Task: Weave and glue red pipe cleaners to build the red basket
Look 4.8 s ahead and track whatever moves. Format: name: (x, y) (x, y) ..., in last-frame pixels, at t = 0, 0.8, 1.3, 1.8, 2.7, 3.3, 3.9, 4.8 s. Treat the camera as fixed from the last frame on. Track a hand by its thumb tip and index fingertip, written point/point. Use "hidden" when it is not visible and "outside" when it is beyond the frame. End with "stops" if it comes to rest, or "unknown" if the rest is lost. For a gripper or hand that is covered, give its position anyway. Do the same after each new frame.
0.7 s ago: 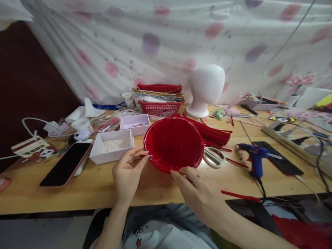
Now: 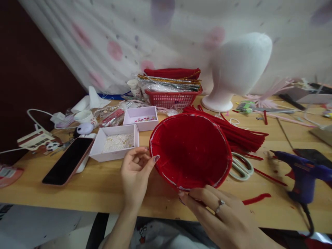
red pipe cleaner basket: (190, 152) (193, 144) (191, 139) (187, 135) (185, 135) (187, 134) (187, 138) (185, 135)
short red pipe cleaner: (166, 180) (177, 175) (184, 169) (186, 164) (189, 160) (183, 162) (184, 166) (179, 162)
left hand: (155, 154)/(143, 150) (162, 161)/(169, 154) (166, 154)/(171, 155) (171, 157)/(175, 157) (166, 147)/(167, 153) (170, 148)/(171, 155) (170, 158)/(171, 161) (162, 150)/(169, 157)
right hand: (191, 204)/(180, 198) (208, 182)/(193, 181) (211, 171)/(201, 172) (210, 162)/(204, 166) (215, 160)/(210, 162) (197, 155)/(189, 158) (210, 168)/(196, 168) (214, 164)/(193, 164)

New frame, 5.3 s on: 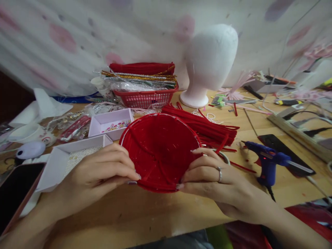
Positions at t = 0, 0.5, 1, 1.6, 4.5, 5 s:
red pipe cleaner basket: (160, 152) (161, 148) (161, 148) (162, 150) (164, 143) (164, 143)
short red pipe cleaner: (158, 189) (157, 183) (153, 182) (153, 184) hidden hidden
left hand: (132, 173)/(140, 182) (130, 167)/(137, 175) (131, 167)/(131, 174) (128, 167)/(133, 172) (136, 184)/(138, 159) (142, 187)/(148, 159)
right hand: (202, 183)/(179, 191) (195, 183)/(176, 182) (196, 181)/(175, 183) (189, 180)/(174, 185) unknown

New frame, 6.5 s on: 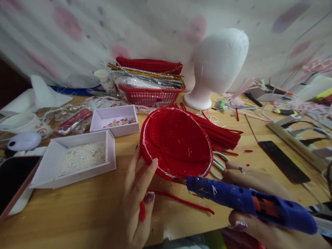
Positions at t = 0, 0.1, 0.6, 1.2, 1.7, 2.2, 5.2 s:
long red pipe cleaner: (174, 198) (174, 198) (175, 198) (175, 199) (176, 200) (176, 202) (192, 191)
blue hot glue gun: (246, 201) (248, 201) (236, 193) (245, 200) (252, 206) (250, 208) (271, 160)
right hand: (222, 219)/(223, 208) (219, 217)/(224, 207) (214, 211)/(221, 195) (222, 221)/(199, 184) (234, 225)/(227, 211) (227, 218)/(228, 206) (199, 194)/(198, 196)

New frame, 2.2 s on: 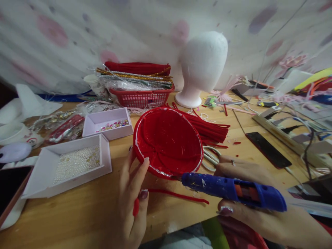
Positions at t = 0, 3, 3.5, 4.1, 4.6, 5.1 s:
long red pipe cleaner: (169, 194) (184, 183) (180, 183) (174, 181) stops
blue hot glue gun: (231, 190) (255, 148) stops
right hand: (211, 200)/(214, 191) (191, 184)/(189, 186) (184, 182)/(181, 185) (184, 181)/(175, 182) (185, 177)/(176, 179) (184, 180)/(175, 180)

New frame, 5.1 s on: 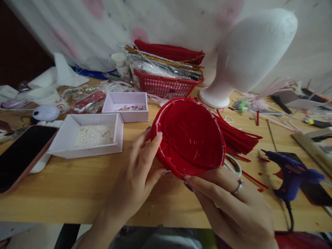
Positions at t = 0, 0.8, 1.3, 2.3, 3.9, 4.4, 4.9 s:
red pipe cleaner basket: (188, 139) (191, 141) (190, 142) (190, 144) (192, 142) (195, 140) (187, 153)
long red pipe cleaner: (184, 178) (170, 188) (169, 195) (168, 200) (172, 195) (186, 178) (200, 196)
left hand: (161, 163)/(162, 134) (143, 171)/(145, 141) (153, 167)/(151, 137) unknown
right hand: (196, 182)/(186, 180) (193, 190)/(178, 189) (191, 188)/(180, 194) (190, 190)/(177, 194) (198, 186)/(183, 191) (200, 178)/(190, 170) (234, 213)/(233, 199)

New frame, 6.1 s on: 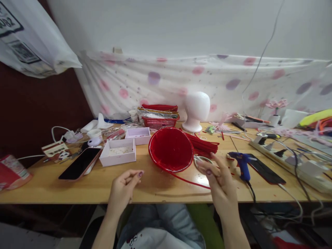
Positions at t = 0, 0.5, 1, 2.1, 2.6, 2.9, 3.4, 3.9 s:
left hand: (142, 170)/(141, 174) (152, 171)/(151, 172) (156, 155)/(158, 151) (132, 151)/(128, 174) unknown
right hand: (208, 169)/(206, 155) (186, 165)/(182, 166) (187, 158)/(182, 159) (189, 160)/(182, 152) (184, 174)/(181, 160) (179, 177)/(179, 160) (204, 173)/(204, 176) (216, 173)/(220, 179)

